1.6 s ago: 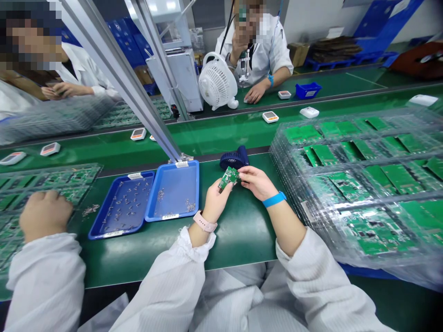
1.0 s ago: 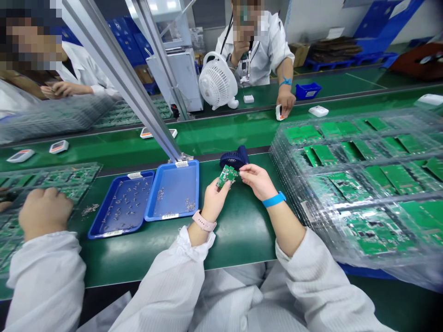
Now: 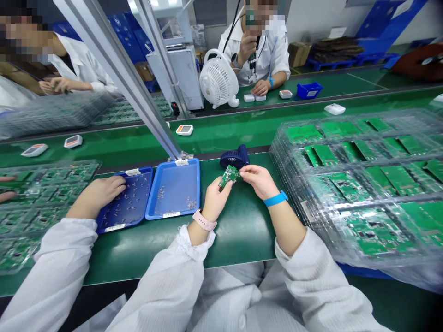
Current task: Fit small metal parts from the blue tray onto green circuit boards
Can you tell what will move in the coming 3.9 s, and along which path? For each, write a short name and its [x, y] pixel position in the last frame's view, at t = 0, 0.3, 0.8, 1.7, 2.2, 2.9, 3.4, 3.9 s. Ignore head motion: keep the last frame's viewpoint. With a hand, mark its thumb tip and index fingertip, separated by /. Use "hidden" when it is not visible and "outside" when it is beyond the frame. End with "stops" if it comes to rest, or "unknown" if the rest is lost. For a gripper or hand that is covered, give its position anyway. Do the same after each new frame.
green circuit board: [230, 176] [230, 177] [230, 178] [230, 176] [289, 248] [349, 183] [347, 189] [347, 189]
left hand: [232, 181]/[234, 181] [233, 182]/[234, 182] [233, 183]/[234, 185] [232, 182]/[233, 181] [242, 190]/[237, 171] [241, 188]/[240, 177] stops
right hand: [239, 174]/[241, 171] [239, 174]/[241, 171] [239, 177]/[242, 174] [239, 174]/[239, 170] [302, 240]/[292, 237] [342, 170]/[335, 169] [352, 183]/[337, 161] [336, 150]/[338, 153]

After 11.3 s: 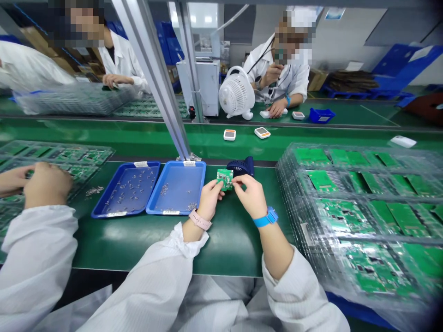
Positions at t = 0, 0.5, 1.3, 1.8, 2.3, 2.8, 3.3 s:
green circuit board: [224, 179] [225, 180] [231, 189] [223, 184] [218, 185] stops
left hand: [225, 182]/[223, 186] [224, 182]/[223, 185] [229, 185]/[229, 191] [224, 180]/[224, 186] [217, 180]/[216, 190] stops
right hand: [236, 183]/[231, 183] [238, 180]/[234, 181] [238, 185]/[236, 185] [238, 180]/[236, 182] [231, 189]/[229, 193] stops

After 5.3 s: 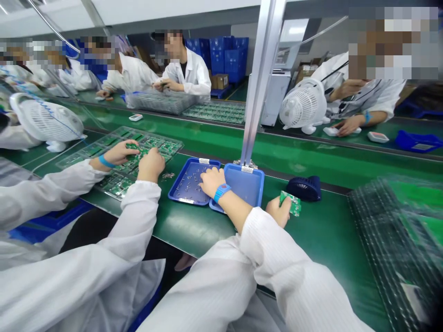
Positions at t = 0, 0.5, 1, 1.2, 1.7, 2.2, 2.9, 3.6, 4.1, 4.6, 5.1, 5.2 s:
green circuit board: hidden [291, 203] [289, 200] [283, 198] [282, 198] [280, 198] [278, 198] [282, 199] [282, 199] [292, 218] [303, 220] [313, 223]
small metal part: hidden [199, 172] [303, 198] [307, 203] [295, 206] [293, 207] [290, 208] [294, 209] [294, 209] hidden hidden hidden
right hand: [200, 182]/[203, 179] [204, 175]/[197, 173] [310, 199]/[308, 195] [309, 206]/[305, 202] [296, 207]/[294, 206] [296, 208]/[293, 209] [293, 209]/[290, 209] [296, 205]/[294, 220] [295, 206]/[293, 219] [322, 215]/[312, 228] [317, 221]/[315, 221] [334, 236]/[331, 238]

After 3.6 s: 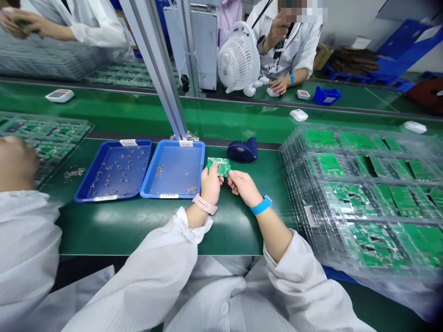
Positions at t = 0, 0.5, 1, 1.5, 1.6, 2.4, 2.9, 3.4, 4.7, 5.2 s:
green circuit board: [219, 167] [218, 167] [223, 183] [230, 182] [237, 183] [375, 158] hidden hidden hidden hidden
green circuit board: hidden hidden hidden hidden hidden hidden [344, 161] [349, 160] [233, 152] [233, 164]
left hand: [217, 159]/[216, 169] [217, 159]/[217, 170] [217, 178]/[213, 188] [235, 194]/[234, 184] [245, 198]/[243, 176] [242, 179]/[244, 175] [242, 178]/[244, 175] [242, 178]/[244, 176] [235, 167]/[232, 156] [227, 163]/[230, 164]
right hand: [227, 170]/[231, 184] [228, 170]/[230, 184] [243, 173]/[240, 187] [240, 180]/[240, 180] [251, 190]/[250, 192] [381, 143]/[379, 140] [348, 147]/[348, 148] [347, 148]/[349, 149] [235, 157]/[234, 161] [241, 172]/[237, 169]

